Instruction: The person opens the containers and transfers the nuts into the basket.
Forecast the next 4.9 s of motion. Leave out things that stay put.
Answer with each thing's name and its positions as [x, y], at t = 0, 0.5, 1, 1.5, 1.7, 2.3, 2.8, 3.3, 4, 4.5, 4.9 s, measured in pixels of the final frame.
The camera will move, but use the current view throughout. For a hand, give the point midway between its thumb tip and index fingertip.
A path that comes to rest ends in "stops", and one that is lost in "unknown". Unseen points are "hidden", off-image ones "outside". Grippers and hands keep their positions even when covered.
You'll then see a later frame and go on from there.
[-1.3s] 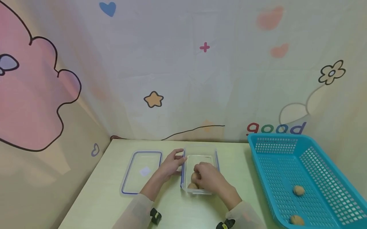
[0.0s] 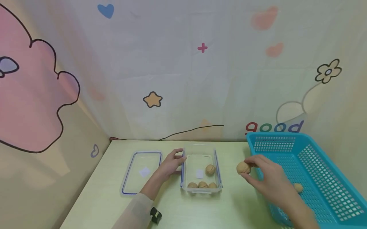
walnut: [243, 168] [270, 164] [277, 166] [278, 166] [274, 169] [279, 155] stops
right hand: [240, 165] [265, 161] [271, 162] [271, 162] [272, 162] [245, 163] [206, 164] [190, 170] [188, 178] stops

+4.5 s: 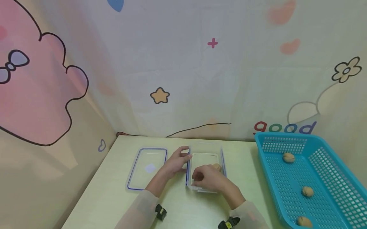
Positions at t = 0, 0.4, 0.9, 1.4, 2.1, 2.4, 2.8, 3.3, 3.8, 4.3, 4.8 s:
walnut: hidden [197, 182] [199, 173] [215, 173] [265, 169] [275, 170] [279, 174] [285, 171] [290, 169] stops
right hand: [195, 178] [195, 178] [196, 167] [212, 166] [258, 161] [269, 162] [271, 165] [269, 164] [231, 166] [212, 163] [212, 162]

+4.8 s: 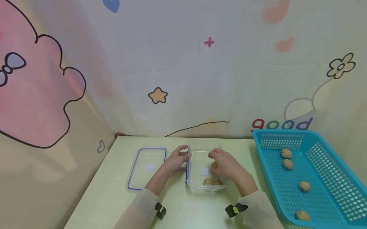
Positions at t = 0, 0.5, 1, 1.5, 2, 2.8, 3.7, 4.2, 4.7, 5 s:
walnut: [214, 166] [214, 167] [211, 167] [213, 164] [239, 158] [275, 165] [277, 168] [276, 170] [277, 183] [277, 183]
right hand: [211, 160] [212, 161] [209, 161] [210, 160] [235, 154] [269, 160] [270, 161] [269, 163] [269, 163] [248, 164]

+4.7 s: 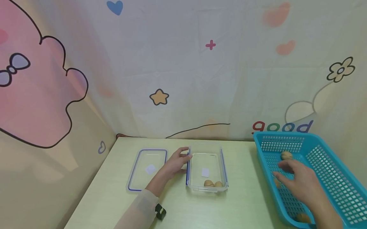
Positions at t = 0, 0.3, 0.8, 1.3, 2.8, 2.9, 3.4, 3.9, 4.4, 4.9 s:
walnut: [209, 184] [209, 184] [209, 184] [209, 184] [203, 181] [204, 180] [214, 172] [237, 164] [259, 154] [272, 154]
right hand: [269, 165] [249, 166] [231, 167] [218, 170] [203, 178] [204, 177] [214, 172] [234, 166] [253, 154] [264, 154]

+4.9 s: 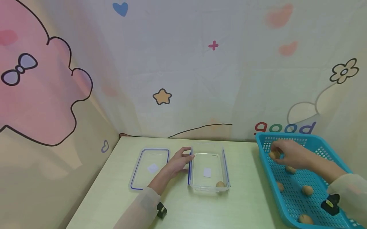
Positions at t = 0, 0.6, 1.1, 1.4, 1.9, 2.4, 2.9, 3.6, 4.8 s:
walnut: [275, 155] [273, 159] [282, 165] stops
walnut: [220, 185] [220, 185] [220, 185] [220, 185] [220, 185] [220, 185] [220, 182] [218, 181] [254, 152]
right hand: [266, 155] [265, 159] [259, 153] [243, 155] [221, 163] [216, 173] [217, 176] [218, 176] [248, 152]

